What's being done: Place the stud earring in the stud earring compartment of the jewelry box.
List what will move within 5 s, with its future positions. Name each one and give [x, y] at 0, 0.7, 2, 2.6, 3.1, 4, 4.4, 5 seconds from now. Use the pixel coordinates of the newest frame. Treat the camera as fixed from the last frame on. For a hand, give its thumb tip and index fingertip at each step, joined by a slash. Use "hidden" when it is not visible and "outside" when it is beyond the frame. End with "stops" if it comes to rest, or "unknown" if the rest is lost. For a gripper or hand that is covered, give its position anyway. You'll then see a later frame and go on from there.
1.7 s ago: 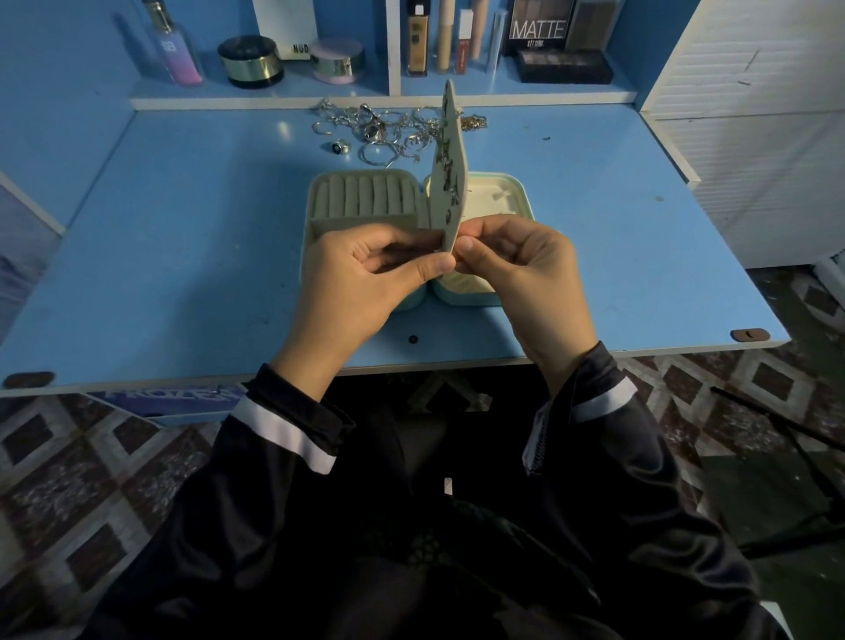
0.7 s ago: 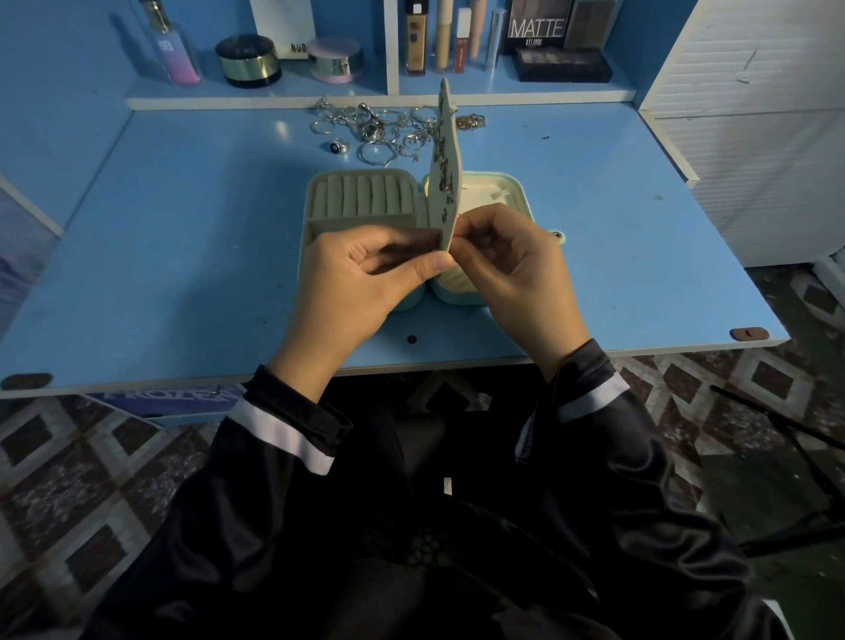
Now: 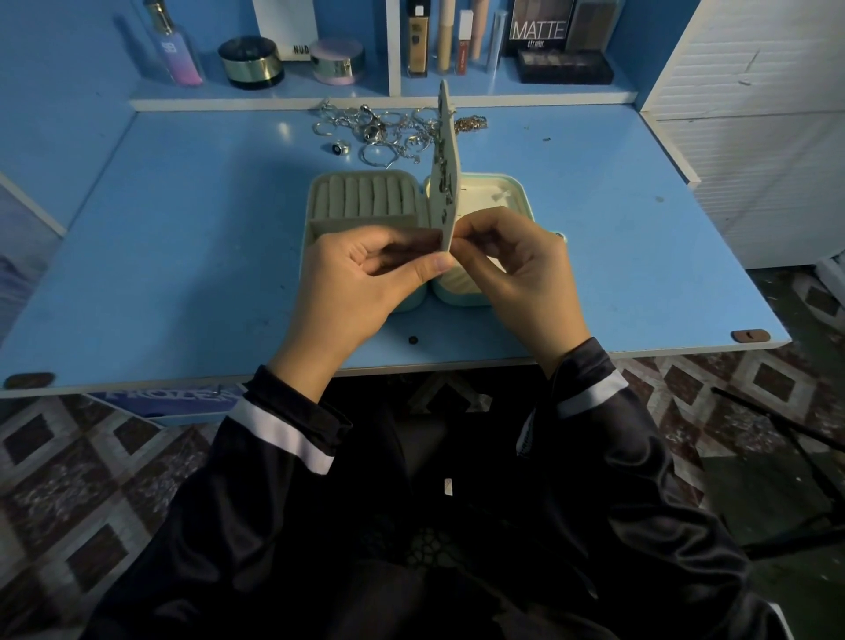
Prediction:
cream earring panel of the jewelry box: [445, 170] [460, 170] [484, 234] stops
tiny earring back: [547, 139] [547, 139] [547, 139] [547, 139] [547, 139] [537, 124] [526, 127] [546, 132]
left hand: [447, 260]/[440, 232] [464, 257]/[454, 226] [486, 232]/[480, 184] [445, 121]/[454, 123] [478, 125]/[481, 121] [471, 111]/[476, 108] [453, 108]/[461, 102] [460, 110]/[468, 103]
right hand: [456, 246]/[452, 241] [492, 137]/[483, 110] [532, 238]/[531, 216] [545, 153]/[537, 149] [555, 140]/[555, 129] [543, 126]/[542, 123] [536, 126]/[530, 125] [550, 134]/[547, 125]

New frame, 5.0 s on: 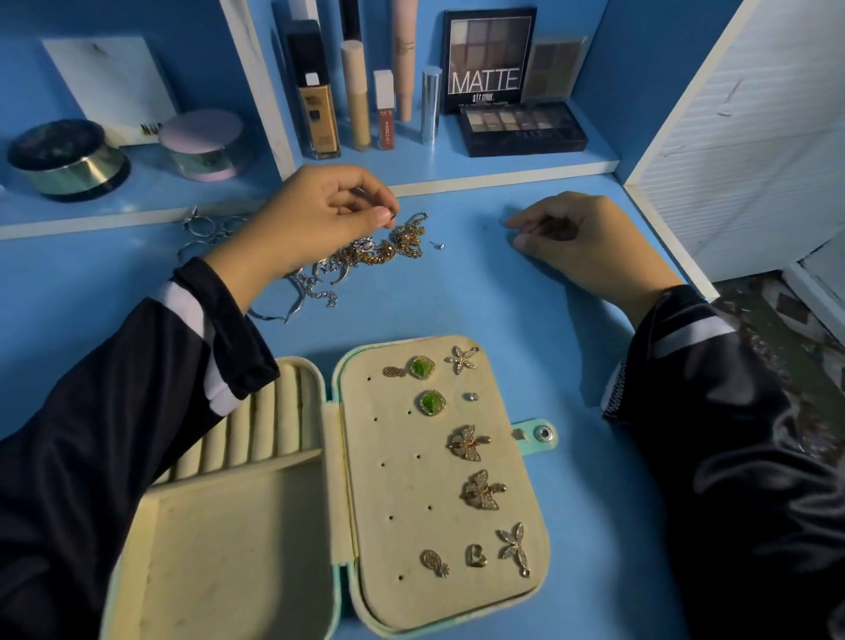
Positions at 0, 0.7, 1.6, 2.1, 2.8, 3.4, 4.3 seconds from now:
cream earring panel of the jewelry box: [440, 478] [440, 478] [440, 478] [440, 478] [442, 481] [445, 484] [444, 495]
heart-shaped stud earring: [391, 222] [401, 231] [395, 299] [405, 447] [409, 522] [416, 517] [422, 523]
tiny earring back: [510, 234] [515, 243] [510, 298] [513, 416] hidden hidden hidden
left hand: [388, 218]/[398, 210] [397, 225]/[407, 219] [387, 297]/[406, 289] [399, 435]/[417, 447] [402, 509]/[419, 520] [408, 503]/[430, 525] [399, 520]/[418, 511]
right hand: [515, 237]/[510, 223] [526, 246]/[513, 237] [522, 298]/[514, 304] [531, 426]/[520, 431] [540, 455]/[532, 463] [538, 453]/[528, 453] [542, 464]/[532, 459]

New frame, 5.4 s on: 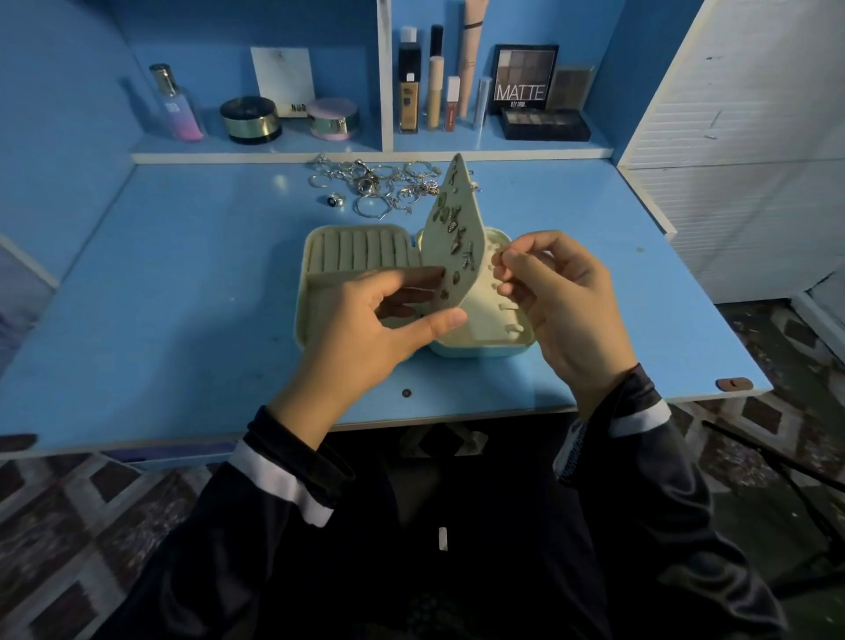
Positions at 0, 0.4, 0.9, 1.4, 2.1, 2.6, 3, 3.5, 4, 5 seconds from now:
tiny earring back: [502, 256] [471, 271] hidden hidden hidden hidden hidden hidden hidden hidden
left hand: [462, 312]/[442, 272] [453, 317]/[440, 274] [451, 316]/[439, 275] [450, 315]/[437, 273] [449, 317]/[440, 275] [447, 316]/[438, 275] [454, 315]/[440, 272] [446, 317]/[438, 274] [423, 286]/[437, 271] [429, 280]/[430, 265]
right hand: [507, 260]/[510, 258] [475, 278]/[480, 273] [456, 274]/[455, 270] [455, 274]/[454, 270] [457, 271]/[452, 267] [452, 269]/[448, 269] [453, 267]/[447, 271] [451, 276]/[453, 269] [450, 280]/[450, 267] [446, 280]/[447, 272]

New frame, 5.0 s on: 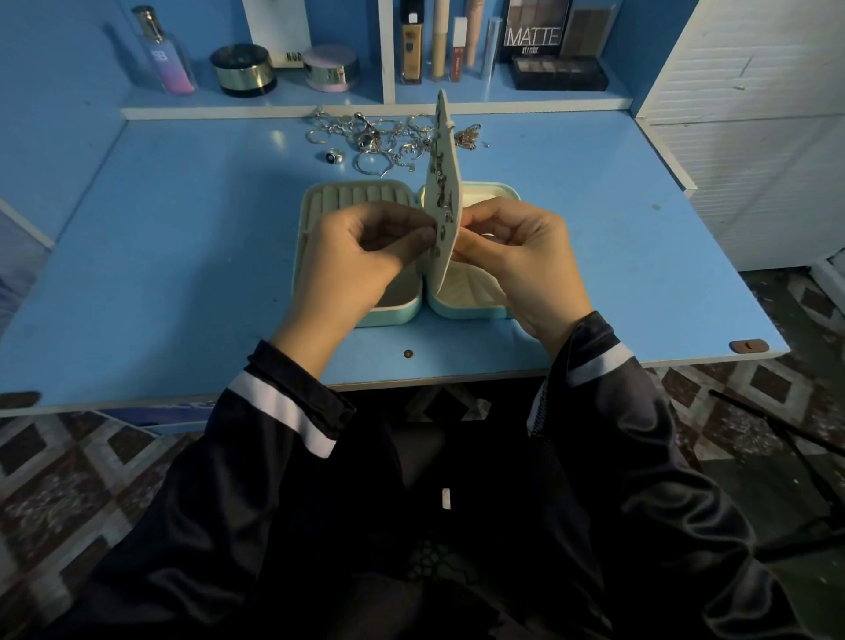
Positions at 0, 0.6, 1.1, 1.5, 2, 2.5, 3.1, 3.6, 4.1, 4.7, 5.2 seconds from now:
cream earring panel of the jewelry box: [444, 193] [441, 191] [438, 191] [451, 189] [474, 201] [493, 230] [484, 244] stops
heart-shaped stud earring: [436, 231] hidden hidden hidden hidden hidden hidden [472, 256] stops
tiny crystal stud earring: [486, 145] [486, 145] [486, 145] [486, 145] [486, 145] [486, 145] [486, 145] [486, 145] [489, 144] [492, 143] [493, 129]
left hand: [431, 237]/[432, 220] [430, 238]/[431, 218] [427, 241]/[430, 219] [437, 231]/[441, 196] [467, 211]/[469, 167] [487, 229]/[476, 180] [483, 239]/[481, 195] [479, 137]/[483, 135] [490, 138]/[492, 131] [487, 136]/[490, 141] [486, 131]/[492, 130]
right hand: [448, 237]/[450, 228] [446, 239]/[446, 227] [444, 238]/[443, 224] [469, 191]/[461, 172] [513, 156]/[493, 134] [543, 204]/[530, 182] [531, 237]/[522, 216] [543, 148]/[536, 145] [532, 132]/[525, 128] [537, 138]/[522, 137] [548, 134]/[535, 132]

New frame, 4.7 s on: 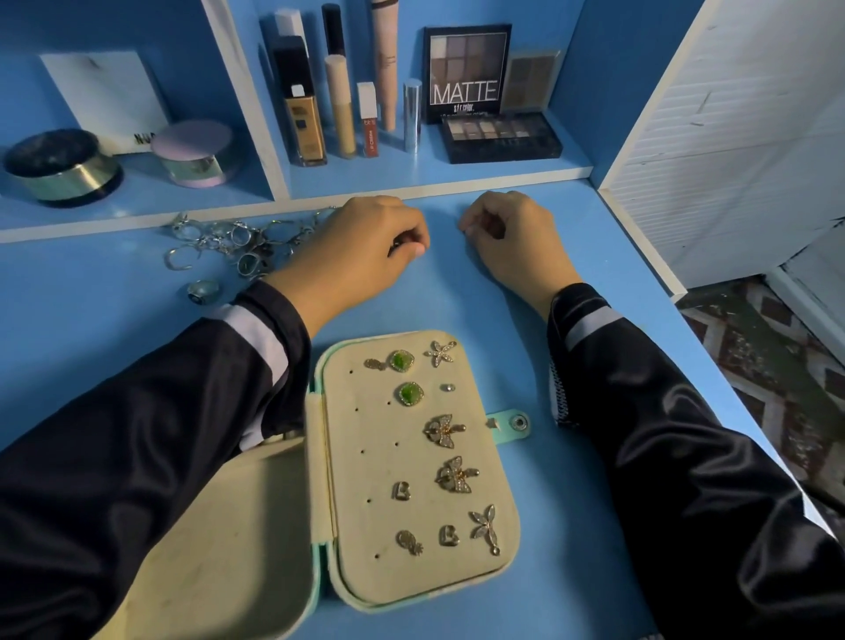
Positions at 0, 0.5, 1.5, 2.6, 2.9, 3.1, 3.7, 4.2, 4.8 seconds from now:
cream earring panel of the jewelry box: [417, 466] [417, 466] [417, 466] [418, 462] [419, 464] [420, 464] [417, 460] [414, 495] [367, 520]
tiny crystal stud earring: [425, 249] [420, 250] [388, 447] [394, 450] [393, 452] [396, 449] [392, 453] hidden hidden
tiny earring back: [462, 227] [482, 232] [473, 370] [469, 368] [468, 367] [469, 368] hidden hidden hidden
left hand: [417, 240]/[422, 243] [411, 250]/[420, 250] [381, 439]/[392, 439] [397, 436]/[405, 442] [397, 436]/[405, 441] [399, 436]/[409, 437] [379, 449]/[392, 435] outside/[397, 443] outside/[367, 437]
right hand: [483, 231]/[464, 230] [496, 237]/[480, 235] [476, 374]/[474, 374] [478, 376]/[474, 369] [479, 378]/[476, 369] [480, 377]/[476, 371] [482, 376]/[478, 368] [478, 362]/[475, 349] [432, 352]/[426, 337]

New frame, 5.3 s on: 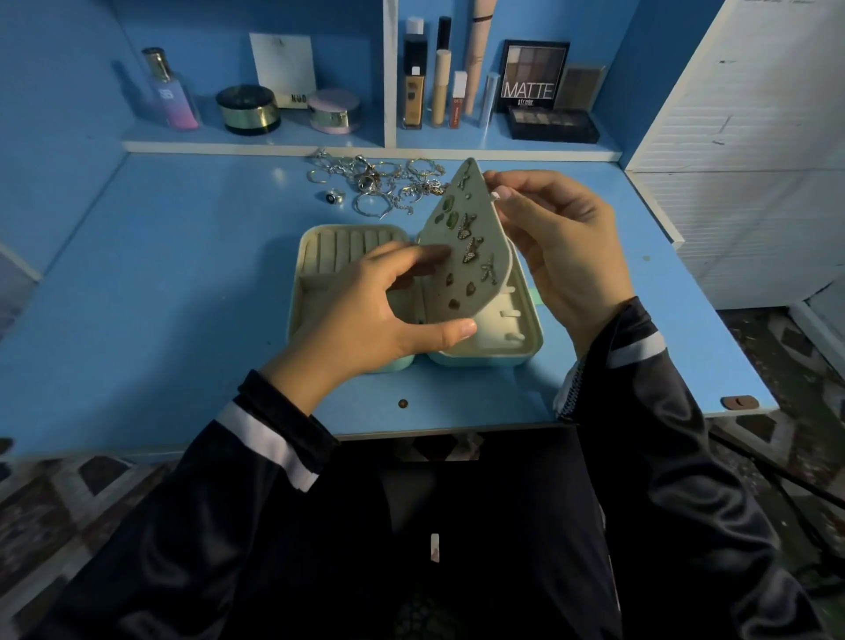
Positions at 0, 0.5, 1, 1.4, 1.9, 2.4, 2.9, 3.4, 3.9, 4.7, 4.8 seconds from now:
cream earring panel of the jewelry box: [463, 245] [437, 235] [435, 237] stops
left hand: [481, 331]/[452, 252] [445, 324]/[436, 256] [441, 323]/[429, 257] [438, 323]/[424, 257] [435, 322]/[426, 257] stops
right hand: [495, 203]/[493, 191] [456, 227]/[453, 215] [456, 247]/[448, 238] [456, 254]/[457, 246] [456, 261]/[458, 253] [449, 268]/[454, 260] [447, 267]/[449, 255] [445, 265]/[441, 253] stops

